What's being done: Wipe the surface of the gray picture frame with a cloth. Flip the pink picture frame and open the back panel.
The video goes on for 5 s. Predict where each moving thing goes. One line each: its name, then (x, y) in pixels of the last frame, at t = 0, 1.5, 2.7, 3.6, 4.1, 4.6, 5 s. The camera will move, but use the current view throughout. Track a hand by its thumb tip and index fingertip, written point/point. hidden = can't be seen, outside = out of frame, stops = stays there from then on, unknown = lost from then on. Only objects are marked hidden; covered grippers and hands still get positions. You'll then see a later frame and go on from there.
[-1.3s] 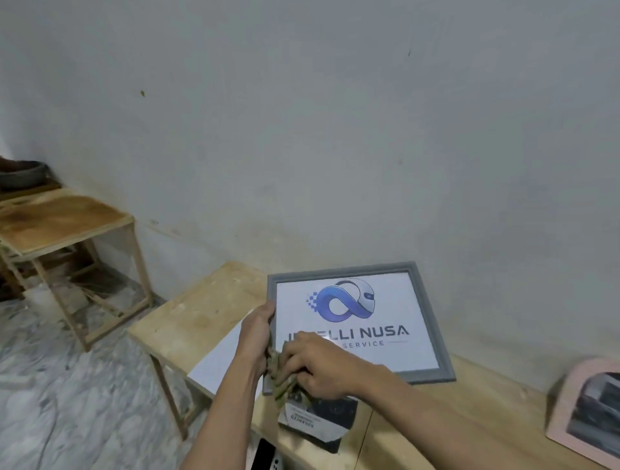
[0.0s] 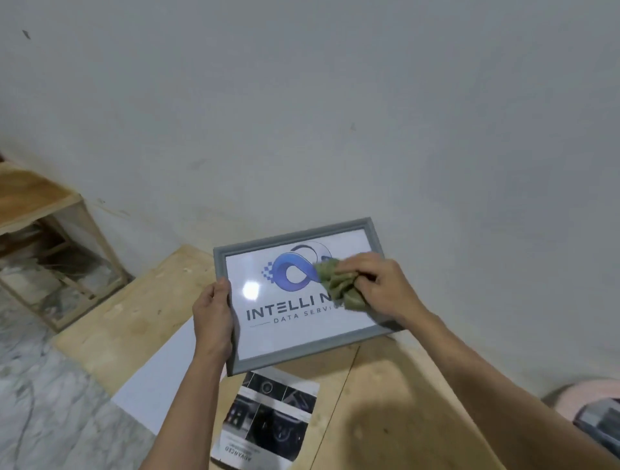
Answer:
gray picture frame: (302, 294) (262, 325) (233, 378) (378, 338) (443, 357) (437, 352) (442, 350)
green cloth: (339, 283) (236, 388) (320, 319) stops
left hand: (225, 279)/(236, 290) (189, 326)/(203, 334) (170, 368)/(180, 377) (310, 321)/(315, 322) (383, 323)/(382, 316) (386, 321)/(383, 316) (390, 321)/(380, 313)
right hand: (365, 281)/(338, 274) (252, 382)/(230, 385) (333, 327)/(326, 318) (461, 358)/(457, 351) (526, 404)/(531, 409) (506, 386)/(509, 389) (496, 389)/(508, 383)

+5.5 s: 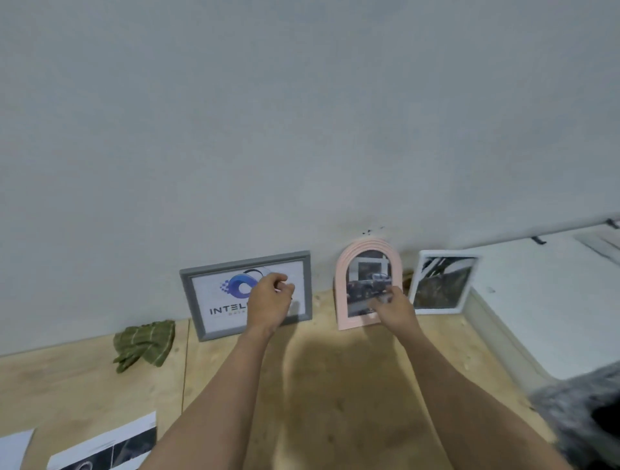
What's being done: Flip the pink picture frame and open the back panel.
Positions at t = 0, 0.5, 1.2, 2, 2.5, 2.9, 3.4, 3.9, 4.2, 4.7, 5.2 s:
pink arched picture frame: (368, 283) (369, 280) (372, 300) (411, 340) (390, 344) (384, 355) (360, 400) (334, 459) (338, 437) stops
brown arched back panel: hidden hidden hidden (424, 344) (401, 346) (392, 353) (356, 388) (320, 401) (381, 371) (469, 377) (468, 387)
dark truck photo with white back: (368, 283) (369, 281) (371, 301) hidden hidden hidden (406, 411) outside (340, 440) stops
left hand: (287, 284)/(287, 279) (347, 279)/(336, 268) (342, 295)/(344, 287) (369, 314)/(374, 311) (340, 322)/(350, 317) (330, 322)/(339, 330) (292, 366)/(298, 378) (258, 400)/(262, 403) (319, 370)/(326, 374) (402, 385)/(410, 387) (385, 382)/(388, 389)
right hand: (372, 298)/(380, 287) (380, 280)/(393, 266) (408, 292)/(405, 286) (477, 358)/(459, 366) (455, 360)/(437, 368) (451, 367)/(439, 362) (421, 395)/(408, 402) (388, 410)/(384, 429) (438, 382)/(430, 390) (527, 410)/(516, 406) (476, 396)/(471, 390)

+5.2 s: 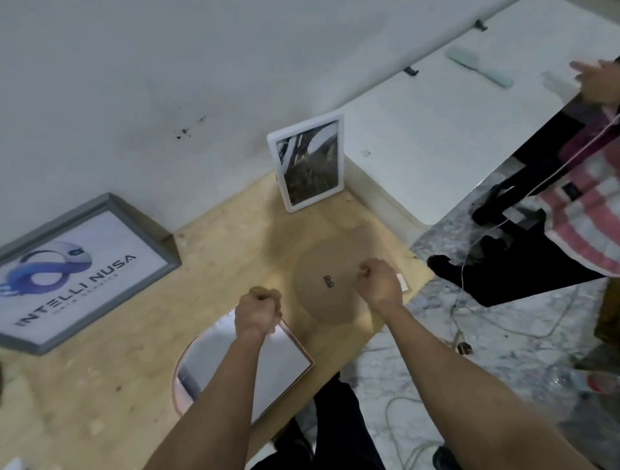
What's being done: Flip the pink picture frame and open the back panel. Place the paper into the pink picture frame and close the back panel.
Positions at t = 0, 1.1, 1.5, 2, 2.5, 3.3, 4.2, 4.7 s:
dark truck photo with white back: (247, 368) (251, 357) (229, 344) outside outside stops
left hand: (271, 304)/(278, 306) (186, 398)/(184, 396) (156, 398)/(162, 396) outside outside outside outside outside
right hand: (362, 275)/(358, 269) (280, 346)/(290, 343) (262, 325)/(264, 329) outside outside outside outside (35, 460)/outside

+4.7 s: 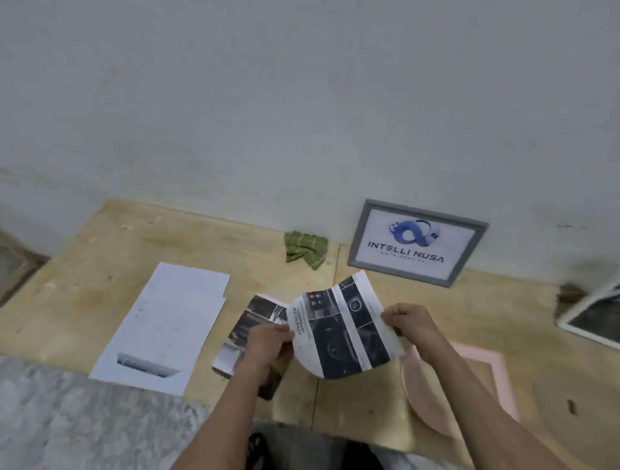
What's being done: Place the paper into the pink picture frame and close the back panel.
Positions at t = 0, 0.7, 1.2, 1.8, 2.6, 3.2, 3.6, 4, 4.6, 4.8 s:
pink arched picture frame: (460, 390) (460, 390) (460, 390) (460, 390) (460, 390) (460, 390) (460, 390) (466, 395) (485, 337) (489, 325)
brown arched back panel: (583, 415) (583, 415) (583, 415) (589, 429) (476, 383) (449, 397) (448, 398) (449, 397) (464, 337) (467, 324)
arched car brochure paper: (342, 327) (575, 384) (600, 369) outside outside hidden hidden hidden hidden hidden
left hand: (291, 334)/(295, 333) (427, 374)/(430, 368) (422, 358)/(429, 362) (530, 383)/(532, 386) (446, 367)/(450, 368) (419, 384)/(427, 380) (425, 380)/(430, 381) (430, 384)/(433, 375) (460, 345)/(438, 316) (463, 332)/(439, 303)
right hand: (387, 319)/(386, 323) (533, 418)/(552, 425) (523, 402)/(521, 400) outside (569, 430)/(571, 427) (532, 430)/(532, 432) (530, 429)/(528, 428) (515, 414)/(513, 422) (536, 357)/(529, 357) (534, 357)/(533, 343)

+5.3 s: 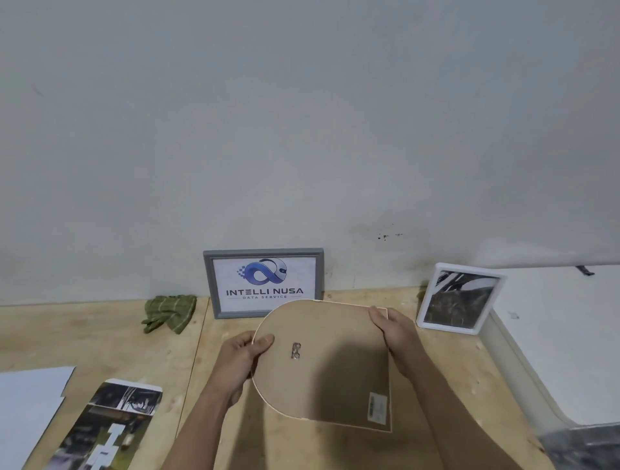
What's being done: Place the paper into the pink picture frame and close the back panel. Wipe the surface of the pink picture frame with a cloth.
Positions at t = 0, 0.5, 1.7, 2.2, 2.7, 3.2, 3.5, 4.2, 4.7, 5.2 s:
green cloth: (170, 312) (170, 312) (170, 312) (144, 291) (52, 365) outside outside outside outside outside
pink arched picture frame: (325, 363) (280, 324) (64, 358) (76, 344) (29, 339) outside outside outside outside outside
brown arched back panel: (325, 363) (280, 325) hidden hidden hidden hidden hidden hidden hidden hidden
arched car brochure paper: hidden hidden outside (24, 304) outside outside outside hidden hidden hidden
left hand: (277, 338)/(274, 344) (237, 303)/(249, 321) (14, 376)/(23, 376) (32, 359)/(38, 353) outside outside outside outside outside outside
right hand: (370, 307)/(369, 321) (308, 323)/(309, 313) (149, 318)/(151, 312) (151, 297)/(140, 290) (59, 382)/(30, 368) outside outside outside outside outside

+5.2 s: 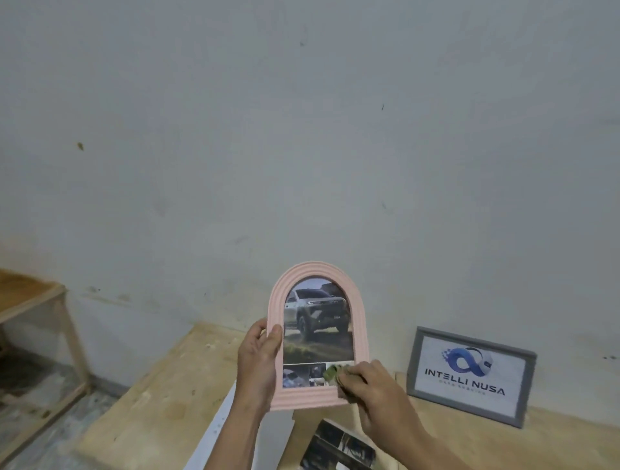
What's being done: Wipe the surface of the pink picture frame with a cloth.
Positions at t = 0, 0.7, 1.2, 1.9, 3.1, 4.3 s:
green cloth: (335, 375) (307, 370) (294, 389) (298, 373) (302, 345) (371, 365)
pink arched picture frame: (318, 335) (323, 327) (320, 320) (316, 318) (331, 319) (377, 320)
arched car brochure paper: (318, 331) (322, 320) (319, 315) (315, 314) (330, 312) (376, 317)
left hand: (277, 326)/(282, 321) (279, 323)/(285, 318) (274, 313)/(282, 309) (271, 309)/(278, 308) (285, 310)/(293, 305) (342, 316)/(349, 315)
right hand: (348, 392)/(332, 381) (340, 365)/(299, 349) (322, 378)/(289, 372) (329, 377)/(304, 368) (319, 367)/(299, 348) (388, 366)/(373, 369)

